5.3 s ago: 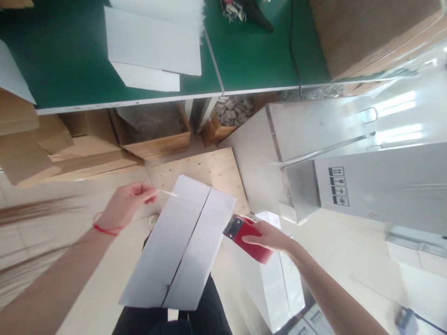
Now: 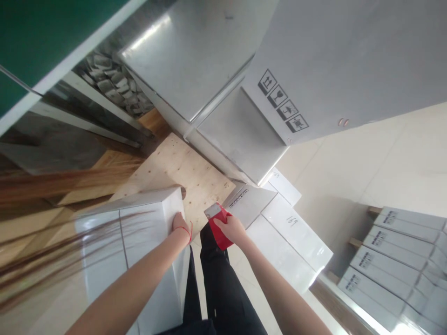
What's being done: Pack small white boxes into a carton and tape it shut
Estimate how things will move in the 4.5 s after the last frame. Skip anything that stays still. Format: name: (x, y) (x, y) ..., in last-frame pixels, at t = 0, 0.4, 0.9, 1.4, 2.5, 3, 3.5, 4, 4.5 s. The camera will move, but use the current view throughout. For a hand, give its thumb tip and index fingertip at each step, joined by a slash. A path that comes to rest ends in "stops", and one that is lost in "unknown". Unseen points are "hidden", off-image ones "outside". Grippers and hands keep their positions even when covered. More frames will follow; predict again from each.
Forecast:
red tape dispenser: (219, 225) (205, 276) outside (180, 320) (162, 313) (173, 297) (173, 296) (174, 295) (167, 306)
left hand: (197, 238)/(196, 230) (162, 268)/(172, 255) outside outside/(9, 324) (28, 296)/(33, 298) (101, 260)/(105, 256) (134, 247)/(132, 240) (122, 246)/(139, 234) (139, 313)/(96, 298)
right hand: (216, 220)/(220, 226) (203, 283)/(214, 283) outside (162, 331)/(195, 314) (146, 321)/(175, 306) (158, 308)/(185, 290) unknown

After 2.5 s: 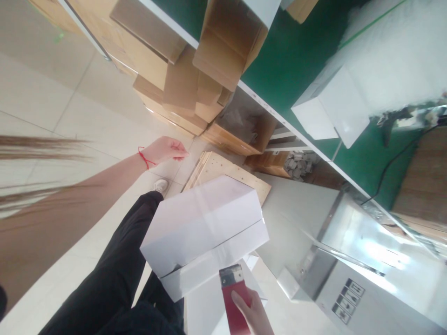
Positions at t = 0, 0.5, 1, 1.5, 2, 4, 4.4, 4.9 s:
red tape dispenser: (236, 299) (233, 290) (232, 289) (231, 288) (237, 296) hidden (227, 317) outside
left hand: (188, 155)/(184, 158) (198, 182)/(191, 174) (200, 194)/(194, 181) (208, 191)/(206, 190) (209, 267)/(228, 237) (216, 257)/(218, 243) (239, 287)/(236, 275) (206, 305)/(191, 311)

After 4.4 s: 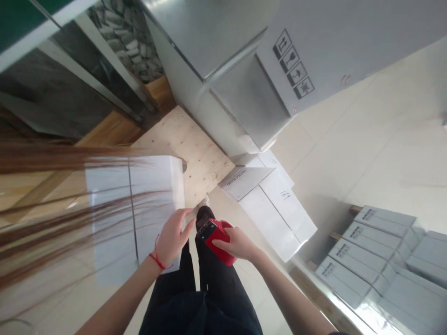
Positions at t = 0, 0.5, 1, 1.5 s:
red tape dispenser: (218, 241) (170, 293) (207, 278) (194, 283)
left hand: (193, 221)/(195, 213) (138, 279)/(140, 291) (4, 294)/(21, 291) (31, 274)/(38, 275)
right hand: (214, 242)/(222, 246) (169, 299)/(181, 299) (195, 282)/(215, 279) (176, 291)/(203, 279)

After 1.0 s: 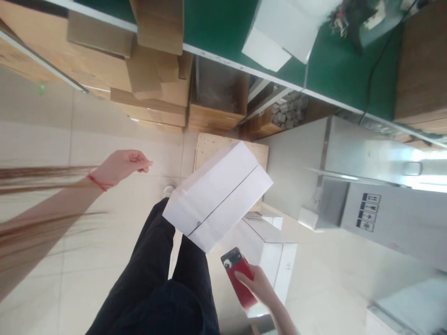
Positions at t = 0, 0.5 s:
red tape dispenser: (240, 276) (231, 271)
right hand: (235, 272)/(238, 282) (225, 267)/(227, 273)

